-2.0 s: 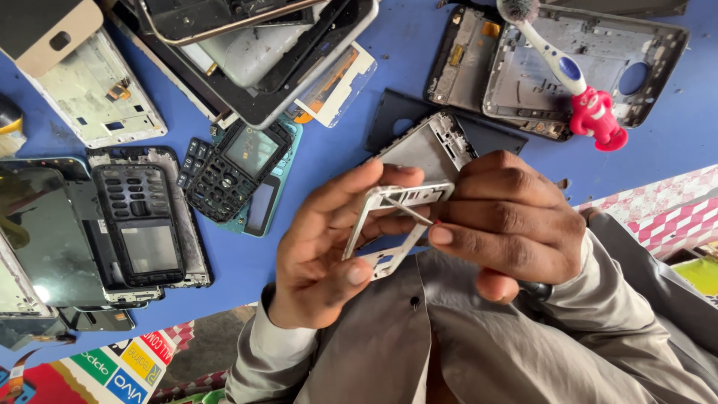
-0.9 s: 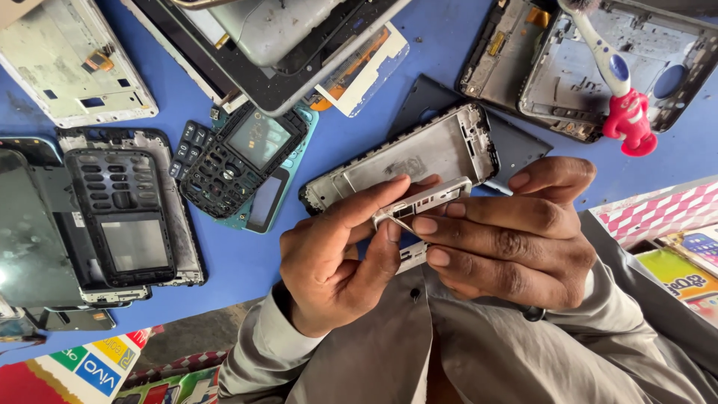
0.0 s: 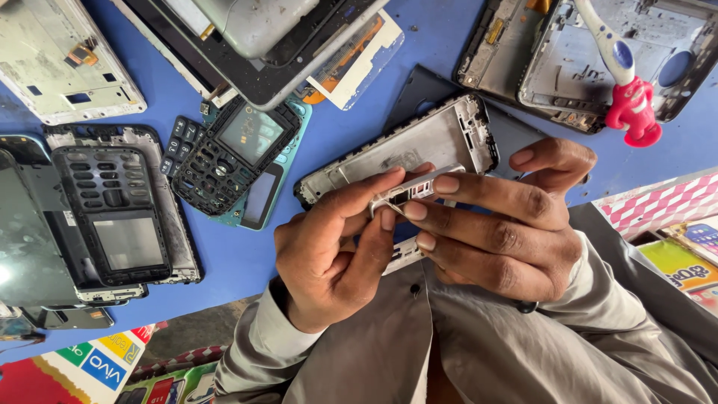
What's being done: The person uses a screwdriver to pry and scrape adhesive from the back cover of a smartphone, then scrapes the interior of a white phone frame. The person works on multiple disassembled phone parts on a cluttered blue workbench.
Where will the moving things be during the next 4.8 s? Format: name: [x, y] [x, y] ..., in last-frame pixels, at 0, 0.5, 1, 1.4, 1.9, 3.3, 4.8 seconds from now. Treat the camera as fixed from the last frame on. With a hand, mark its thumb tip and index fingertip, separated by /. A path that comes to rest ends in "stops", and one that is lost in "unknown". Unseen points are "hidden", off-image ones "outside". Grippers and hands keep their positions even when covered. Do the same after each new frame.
white phone frame: [413, 218] [408, 222] [405, 230] [404, 234] [397, 230] [397, 235] [391, 236]
right hand: [421, 253]/[433, 246] [419, 251]/[430, 239] [420, 248]/[432, 234] [426, 245]/[440, 234] [429, 250]/[438, 239] [426, 247]/[442, 234] [420, 232]/[434, 229]

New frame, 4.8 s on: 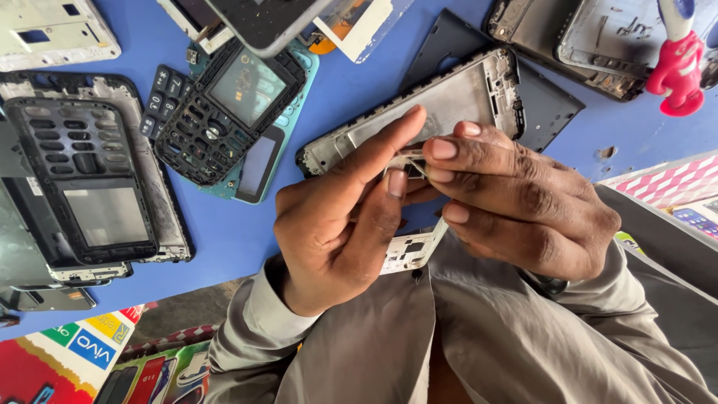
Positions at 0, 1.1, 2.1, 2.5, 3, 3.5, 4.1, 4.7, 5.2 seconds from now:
white phone frame: [413, 213] [412, 210] [423, 218] [436, 231] [434, 215] [430, 215] [428, 216] [425, 198] [428, 197]
red and black screwdriver: [480, 224] [473, 228] [528, 218] [536, 225] [540, 248] [507, 230] [489, 235] [471, 234] [483, 236]
left hand: [399, 170]/[410, 112] [392, 166]/[406, 109] [404, 180]/[424, 132] [418, 199]/[434, 128] [411, 182]/[426, 123] [411, 183]/[427, 113] [407, 180]/[418, 112] [403, 172]/[407, 111] [410, 178]/[423, 121]
right hand: [441, 209]/[461, 205] [440, 217]/[460, 213] [478, 252]/[507, 204] [509, 265]/[525, 199] [514, 318]/[524, 222] [457, 258]/[483, 209] [429, 234]/[465, 215] [430, 225]/[440, 209] [431, 235]/[445, 214]

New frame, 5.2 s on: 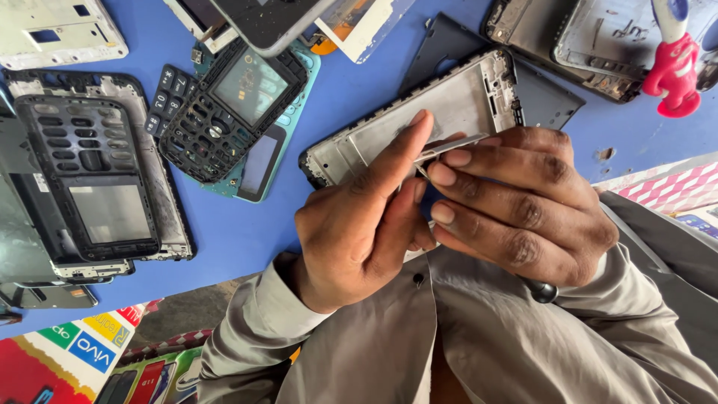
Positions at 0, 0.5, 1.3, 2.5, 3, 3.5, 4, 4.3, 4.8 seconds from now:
red and black screwdriver: [480, 230] [482, 230] [486, 230] [491, 233] [496, 232] [499, 232] [498, 232] [498, 226] [495, 225]
left hand: [409, 174]/[419, 117] [408, 178]/[421, 118] [407, 182]/[425, 132] [408, 179]/[430, 124] [408, 178]/[432, 126] [410, 178]/[434, 126] [407, 175]/[433, 122] [405, 174]/[428, 122] [410, 170]/[427, 125]
right hand: [431, 231]/[443, 209] [428, 231]/[447, 211] [430, 226]/[447, 207] [434, 239]/[455, 215] [438, 236]/[460, 210] [442, 235]/[467, 205] [431, 232]/[455, 207] stops

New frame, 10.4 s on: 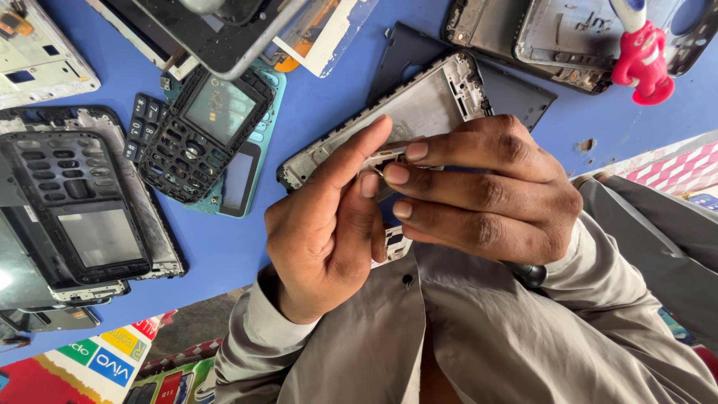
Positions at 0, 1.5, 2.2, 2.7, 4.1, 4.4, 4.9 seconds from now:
red and black screwdriver: [454, 222] [460, 228] [460, 226] [463, 227] [465, 232] stops
right hand: [406, 230]/[405, 209] [403, 216]/[415, 203] [399, 219]/[416, 203] [400, 220]/[417, 199] [400, 224]/[413, 205] [400, 226]/[413, 206] [403, 244]/[420, 209]

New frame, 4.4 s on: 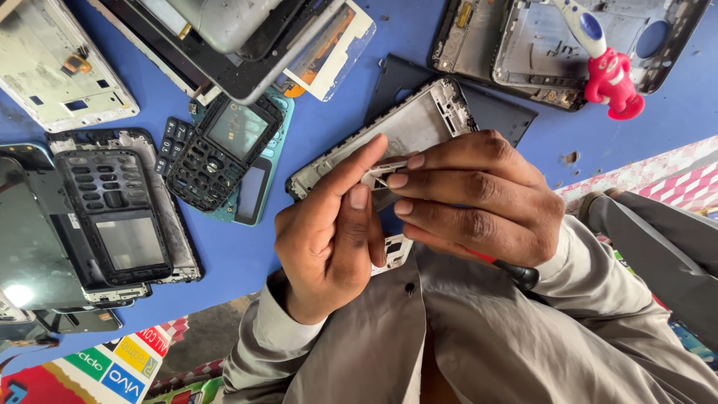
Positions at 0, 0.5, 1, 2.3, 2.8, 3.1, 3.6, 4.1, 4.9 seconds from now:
red and black screwdriver: [452, 229] [454, 229] [453, 227] [447, 226] [441, 231] [436, 234] [434, 237] [415, 250] [427, 243]
left hand: [362, 187]/[382, 144] [362, 186]/[381, 143] [361, 186]/[379, 145] [357, 184]/[378, 143] [361, 186]/[377, 142] [361, 184]/[376, 141] [363, 186]/[377, 139] [356, 191]/[367, 139] [352, 194]/[365, 143]
right hand: [394, 226]/[403, 205] [397, 242]/[408, 207] [395, 236]/[406, 204] [394, 240]/[402, 214] [390, 221]/[402, 204] [387, 216]/[400, 203] [389, 222]/[403, 208] [370, 219]/[394, 211] [384, 224]/[395, 214]

